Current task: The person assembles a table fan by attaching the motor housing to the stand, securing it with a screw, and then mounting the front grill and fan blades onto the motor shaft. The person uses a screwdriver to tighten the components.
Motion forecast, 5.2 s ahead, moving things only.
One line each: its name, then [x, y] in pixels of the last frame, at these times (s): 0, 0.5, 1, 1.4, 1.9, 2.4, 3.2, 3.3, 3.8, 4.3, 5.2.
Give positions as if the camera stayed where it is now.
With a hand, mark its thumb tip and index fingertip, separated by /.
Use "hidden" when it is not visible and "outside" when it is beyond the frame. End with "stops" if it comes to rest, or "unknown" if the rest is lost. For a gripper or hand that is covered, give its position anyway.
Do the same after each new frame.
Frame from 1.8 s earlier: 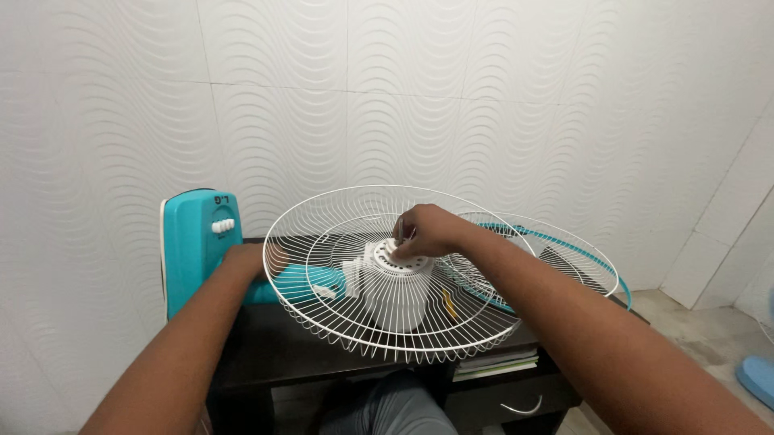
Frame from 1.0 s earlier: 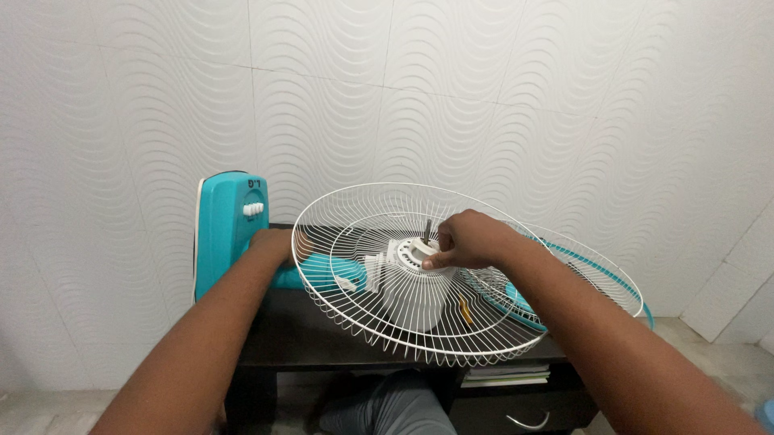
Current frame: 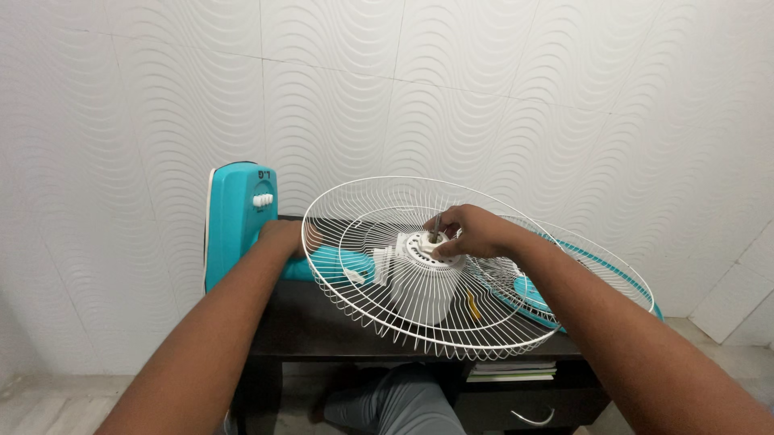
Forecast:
right hand: [435, 255]/[432, 240] [427, 258]/[440, 233] [440, 252]/[433, 235] [439, 251]/[431, 235] [434, 254]/[436, 237] [435, 249]/[436, 235] [435, 257]/[448, 238] [440, 250]/[462, 245] [442, 231]/[465, 237] [454, 241]/[439, 218] [438, 250]/[437, 224]

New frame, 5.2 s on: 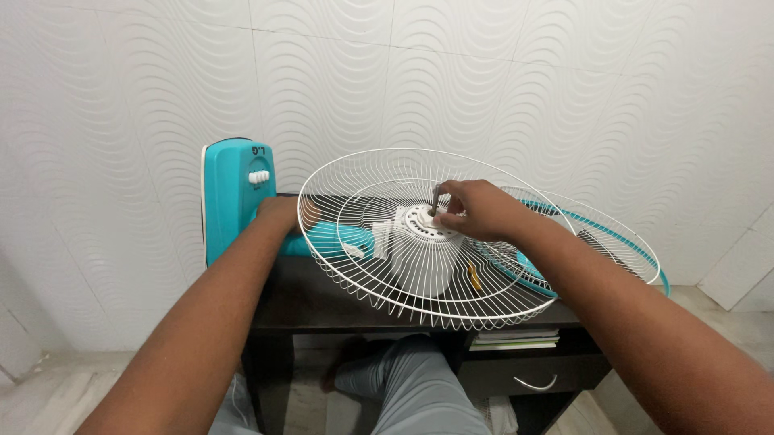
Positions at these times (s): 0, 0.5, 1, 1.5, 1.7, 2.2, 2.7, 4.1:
right hand: [440, 222]/[438, 196] [447, 229]/[447, 216] [422, 224]/[435, 205] [429, 231]/[434, 206] [434, 234]/[432, 212] [433, 229]/[452, 216] [446, 227]/[441, 199] [431, 229]/[431, 198]

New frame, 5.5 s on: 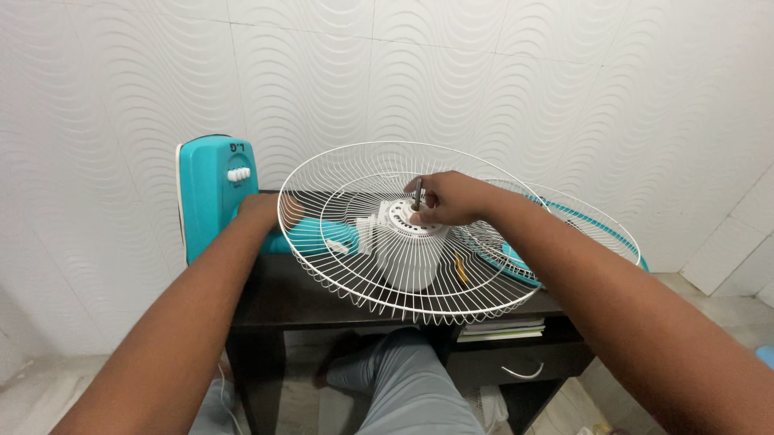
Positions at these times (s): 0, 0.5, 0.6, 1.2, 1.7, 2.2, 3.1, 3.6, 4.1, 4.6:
right hand: [415, 220]/[415, 195] [424, 221]/[415, 200] [422, 223]/[419, 200] [401, 226]/[427, 215] [425, 221]/[403, 197] [422, 226]/[413, 199] [420, 218]/[425, 201] [405, 219]/[415, 204] [399, 215]/[424, 206] [423, 224]/[427, 208]

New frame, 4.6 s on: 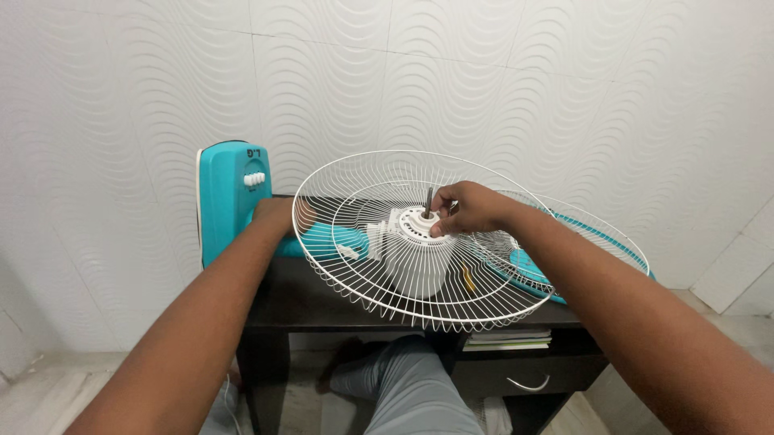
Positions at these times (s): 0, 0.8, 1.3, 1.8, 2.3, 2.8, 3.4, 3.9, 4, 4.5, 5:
left hand: [306, 216]/[301, 212] [304, 216]/[301, 216] [305, 213]/[303, 214] [307, 213]/[305, 213] [308, 212]/[305, 210] [310, 218]/[305, 213] [312, 215]/[303, 217] [328, 211]/[305, 218] [328, 211]/[305, 219] [321, 211]/[305, 214] [310, 210]/[302, 216]
right hand: [433, 234]/[437, 218] [415, 235]/[450, 229] [424, 233]/[419, 205] [436, 231]/[421, 209] [418, 225]/[427, 209] [415, 225]/[445, 224] [414, 218]/[453, 227] [423, 223]/[448, 229] [434, 228]/[442, 215] [436, 234]/[434, 209] [426, 236]/[444, 213]

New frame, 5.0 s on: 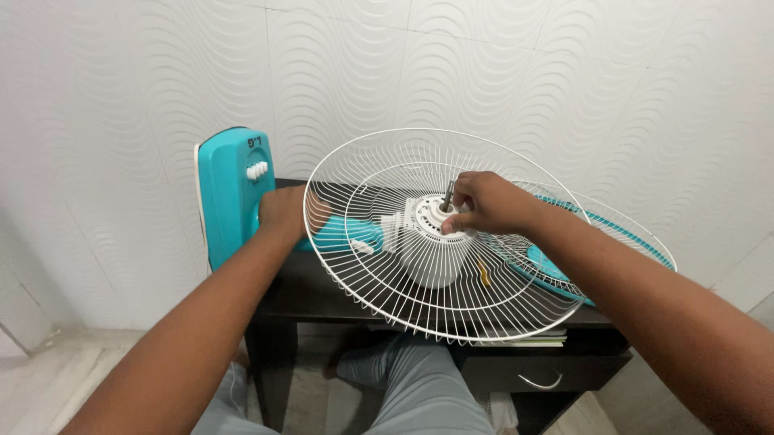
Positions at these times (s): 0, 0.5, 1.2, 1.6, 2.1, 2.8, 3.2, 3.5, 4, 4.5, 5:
right hand: [442, 233]/[462, 210] [424, 219]/[464, 221] [433, 220]/[460, 202] [454, 223]/[436, 198] [458, 226]/[440, 199] [456, 236]/[448, 206] [438, 229]/[446, 208] [431, 223]/[447, 210] [429, 212]/[454, 206] [428, 202]/[457, 214] [427, 202]/[456, 209]

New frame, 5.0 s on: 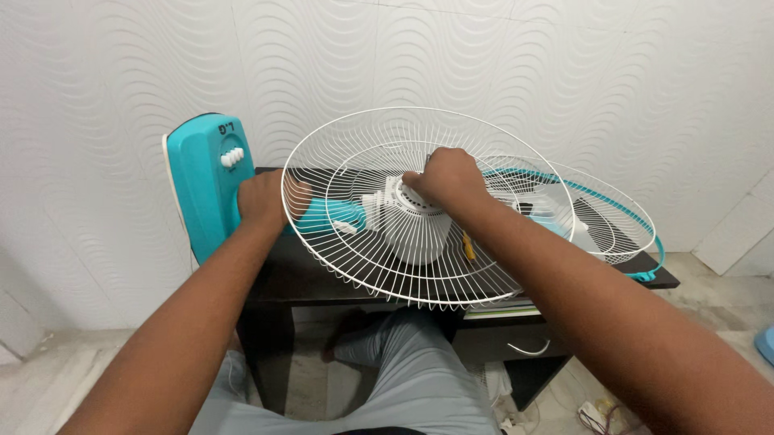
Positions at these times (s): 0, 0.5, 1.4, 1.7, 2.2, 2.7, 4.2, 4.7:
teal table fan with white rear grill: [371, 211] [370, 212] [369, 209] [366, 207] [355, 194] [353, 195] [349, 203] [359, 195]
left hand: [297, 186]/[289, 197] [300, 186]/[289, 198] [302, 182]/[286, 198] [300, 180]/[284, 196] [291, 167]/[279, 182] [289, 171]/[278, 185] [266, 156]/[267, 165] [309, 155]/[298, 139]
right hand: [404, 179]/[433, 184] [405, 188]/[436, 187] [409, 207]/[431, 184] [406, 212]/[428, 187] [446, 197]/[444, 184] [648, 189]/[624, 199] unknown

